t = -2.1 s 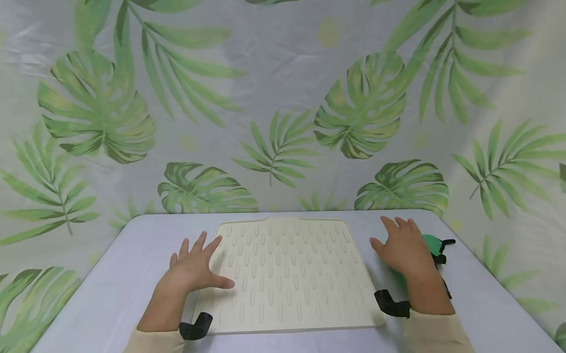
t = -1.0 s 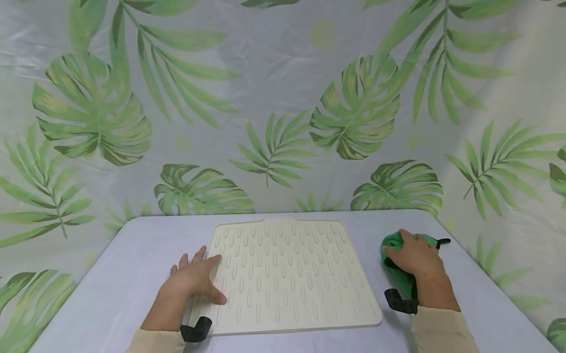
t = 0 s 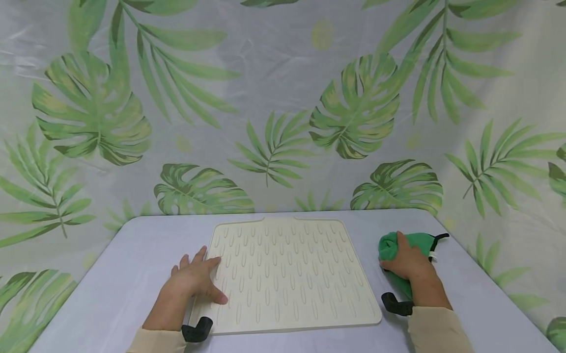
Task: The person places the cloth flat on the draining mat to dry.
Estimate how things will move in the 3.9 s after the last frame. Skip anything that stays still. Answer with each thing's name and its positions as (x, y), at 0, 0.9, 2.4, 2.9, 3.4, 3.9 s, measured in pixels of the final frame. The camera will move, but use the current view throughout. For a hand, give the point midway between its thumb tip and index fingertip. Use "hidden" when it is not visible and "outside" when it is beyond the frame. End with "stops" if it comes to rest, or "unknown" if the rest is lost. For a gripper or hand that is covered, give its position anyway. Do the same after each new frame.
green cloth with black trim: (405, 255) (398, 255) (391, 238) (392, 236) (393, 234) (389, 231)
right hand: (394, 246) (392, 244) (392, 224) (391, 222) (393, 220) (389, 216)

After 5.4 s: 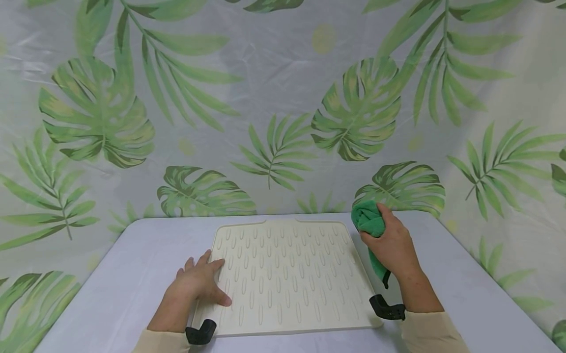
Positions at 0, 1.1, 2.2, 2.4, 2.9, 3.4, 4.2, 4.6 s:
green cloth with black trim: (371, 228) (361, 232) (352, 234) (350, 234) (349, 235) (348, 235) (344, 238) (344, 239)
right hand: (372, 216) (361, 221) (352, 223) (350, 223) (349, 224) (349, 225) (344, 228) (344, 228)

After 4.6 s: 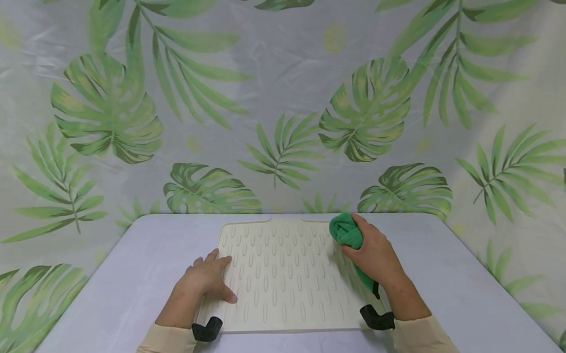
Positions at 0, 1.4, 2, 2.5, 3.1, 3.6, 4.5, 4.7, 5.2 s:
green cloth with black trim: (350, 239) (339, 240) (336, 239) (328, 238) (318, 242) (309, 246) (295, 263) (297, 264) (293, 267)
right hand: (350, 229) (341, 232) (339, 231) (333, 236) (323, 243) (318, 247) (308, 252) (314, 248) (309, 264)

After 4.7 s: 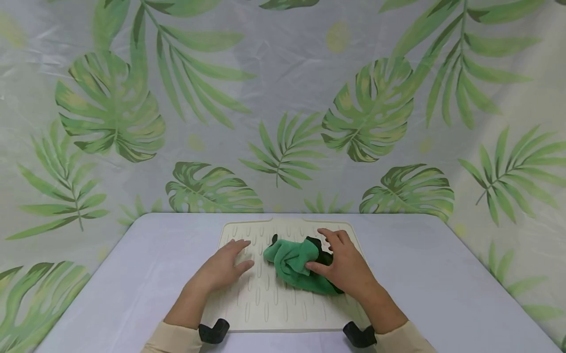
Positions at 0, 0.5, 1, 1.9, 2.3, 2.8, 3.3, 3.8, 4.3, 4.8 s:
green cloth with black trim: (299, 264) (295, 266) (292, 269) (290, 266) (286, 268) (288, 266) (292, 262) (291, 266) (296, 265) (298, 264)
left hand: (256, 252) (275, 252) (276, 274) (266, 261) (257, 273) (248, 272) (239, 267) (246, 261) (244, 242) (234, 248)
right hand: (316, 248) (311, 264) (309, 267) (318, 259) (317, 276) (320, 261) (328, 249) (321, 269) (321, 255) (337, 248)

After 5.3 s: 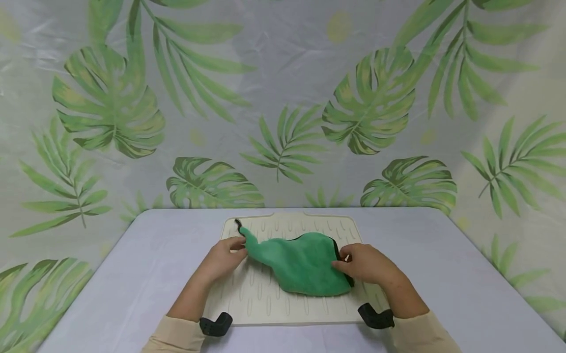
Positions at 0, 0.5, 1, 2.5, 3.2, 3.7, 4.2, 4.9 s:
left hand: (252, 244) (273, 255) (267, 241) (260, 243) (259, 241) (252, 239) (262, 248) (255, 260)
right hand: (337, 264) (319, 260) (325, 250) (330, 267) (327, 263) (339, 269) (318, 258) (335, 244)

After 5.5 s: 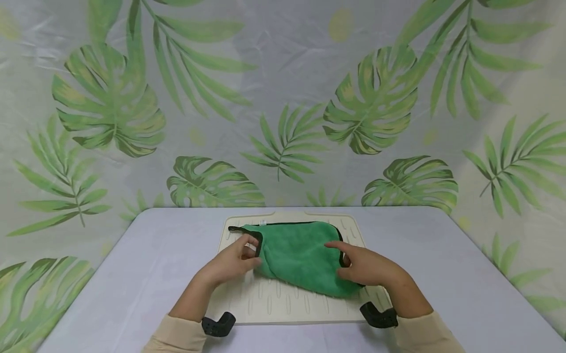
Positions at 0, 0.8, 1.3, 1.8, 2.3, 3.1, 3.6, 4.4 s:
green cloth with black trim: (300, 256) (293, 263) (294, 263) (291, 264) (291, 257) (292, 258) stops
left hand: (266, 254) (250, 238) (256, 244) (250, 246) (254, 228) (252, 267) (254, 224) (250, 265)
right hand: (334, 259) (341, 252) (341, 246) (339, 245) (342, 229) (347, 262) (333, 226) (344, 262)

